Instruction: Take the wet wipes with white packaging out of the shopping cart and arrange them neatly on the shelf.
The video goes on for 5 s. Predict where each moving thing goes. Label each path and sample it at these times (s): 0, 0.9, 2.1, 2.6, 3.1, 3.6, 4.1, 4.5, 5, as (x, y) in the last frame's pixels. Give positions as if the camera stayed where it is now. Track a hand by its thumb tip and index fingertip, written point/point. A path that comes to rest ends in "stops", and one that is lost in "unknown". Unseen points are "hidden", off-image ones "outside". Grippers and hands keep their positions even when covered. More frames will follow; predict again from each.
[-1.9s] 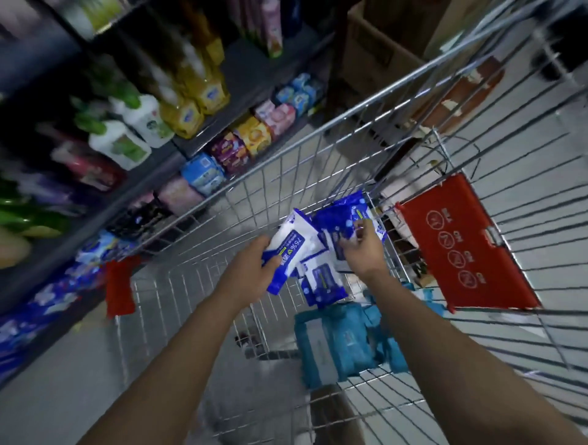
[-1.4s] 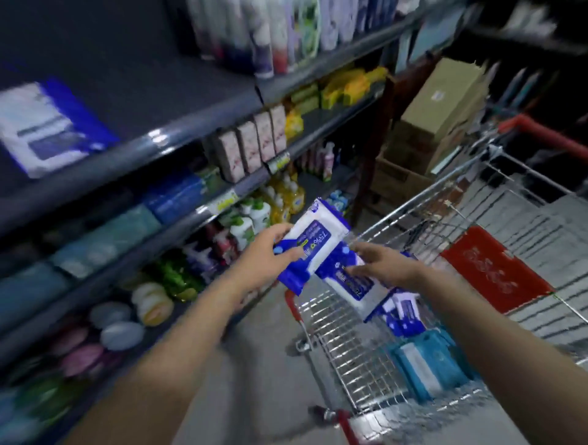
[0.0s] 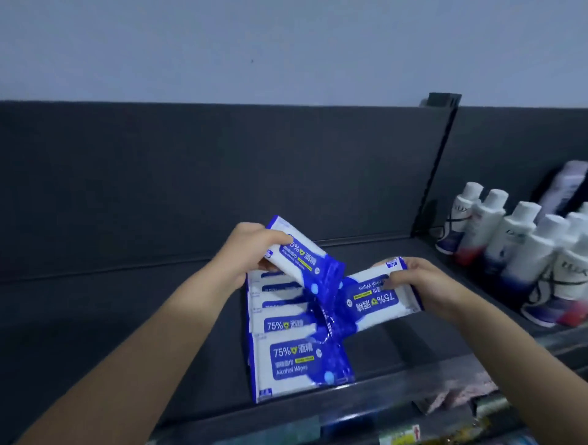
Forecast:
blue and white wet wipes pack: (303, 259) (348, 225) (343, 225) (346, 227) (349, 230) (353, 232) hidden hidden hidden
blue and white wet wipes pack: (375, 297) (358, 254) (343, 255) (348, 251) (347, 242) (347, 256) (344, 255) (347, 258) (354, 256)
left hand: (289, 239)/(283, 241) (334, 232)/(322, 230) (326, 238)/(309, 243) (340, 238)/(325, 231) (343, 219)/(345, 217) (341, 245)/(343, 238) (356, 264)/(343, 236) (361, 268)/(345, 236) (368, 267)/(355, 228)
right hand: (385, 293)/(367, 280) (365, 246)/(366, 238) (350, 243)/(356, 236) (356, 238)/(360, 234) (355, 240)/(352, 235) (357, 256)/(354, 227) (353, 251)/(348, 232) (354, 254)/(348, 233) (377, 245)/(375, 226)

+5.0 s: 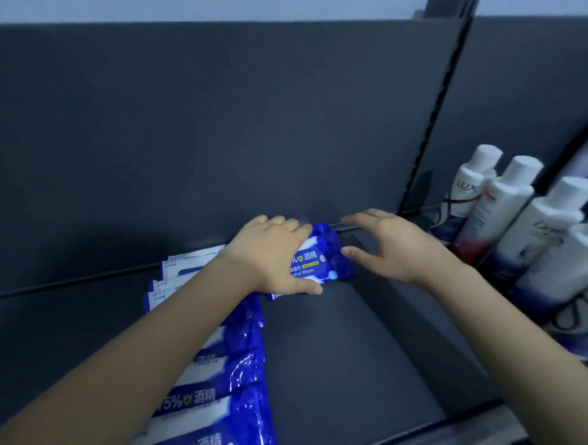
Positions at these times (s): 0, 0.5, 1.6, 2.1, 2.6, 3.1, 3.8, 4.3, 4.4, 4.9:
blue and white wet wipes pack: (312, 261) (305, 248) stops
blue and white wet wipes pack: hidden hidden outside outside outside hidden outside (338, 267) (339, 271) (317, 277)
blue and white wet wipes pack: hidden hidden outside outside outside hidden outside (424, 321) (438, 326) (387, 310)
left hand: (326, 285)/(314, 222) outside/(525, 425) outside outside outside unknown
right hand: (342, 249)/(341, 217) outside outside outside outside unknown

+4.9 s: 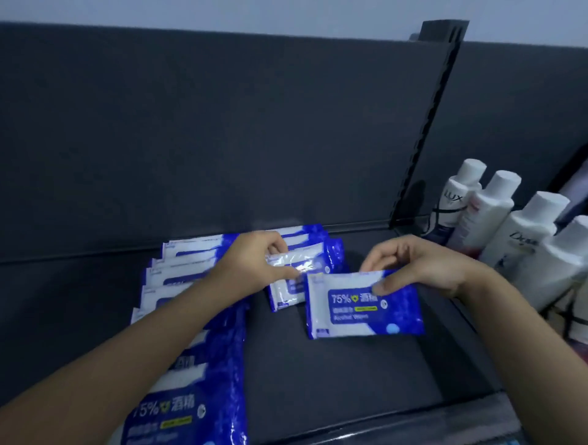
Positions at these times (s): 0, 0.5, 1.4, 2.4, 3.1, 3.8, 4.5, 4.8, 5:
blue and white wet wipes pack: (303, 270) (285, 264) (298, 260) stops
blue and white wet wipes pack: (364, 304) (320, 291) (316, 289) hidden hidden hidden hidden hidden (304, 268)
left hand: (297, 272)/(286, 258) (283, 258)/(291, 255) (306, 296)/(308, 267) unknown
right hand: (379, 306)/(366, 284) (332, 278)/(321, 265) (353, 278)/(361, 260) unknown

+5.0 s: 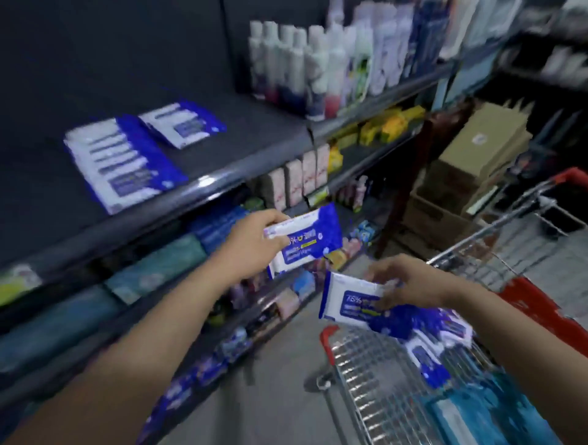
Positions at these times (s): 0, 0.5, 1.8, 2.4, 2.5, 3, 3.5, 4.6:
blue and white wet wipes pack: (304, 239) (174, 129) (190, 120) stops
blue and white wet wipes pack: (365, 306) (235, 185) (215, 150) (214, 145) (213, 143) (212, 139) (213, 144) hidden
left hand: (285, 242)/(295, 229) (151, 130)/(151, 118) (206, 150)/(190, 121) (211, 146)/(187, 125) (208, 145)/(187, 127) (202, 140)/(191, 114) (206, 143)/(184, 136) (385, 310)/(384, 259)
right hand: (382, 312)/(368, 297) (242, 180)/(228, 167) (209, 137)/(208, 126) (205, 128)/(194, 118) (203, 128)/(197, 118) (205, 111)/(204, 116) (208, 111)/(205, 106) (445, 323)/(461, 301)

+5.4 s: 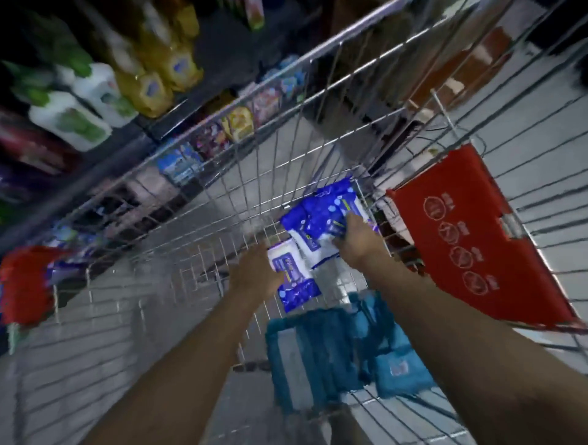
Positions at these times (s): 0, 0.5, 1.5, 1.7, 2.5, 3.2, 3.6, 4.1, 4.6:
blue and white wet wipes pack: (292, 273) (301, 288) hidden hidden hidden hidden hidden hidden hidden
blue and white wet wipes pack: (347, 218) (351, 244) hidden hidden hidden hidden hidden hidden hidden
left hand: (287, 276)/(275, 255) (299, 294)/(285, 282) unknown
right hand: (332, 238)/(350, 216) (331, 265)/(369, 229) unknown

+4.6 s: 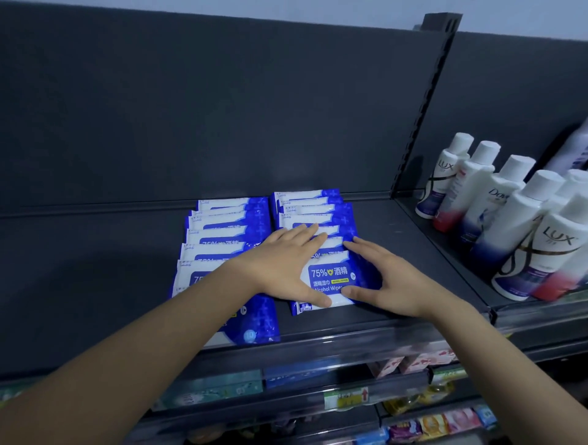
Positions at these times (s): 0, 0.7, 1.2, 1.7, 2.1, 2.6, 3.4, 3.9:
left hand: (333, 300)/(328, 228) (395, 366)/(400, 275) outside outside outside outside outside outside
right hand: (341, 291)/(344, 238) (408, 355)/(434, 311) unknown

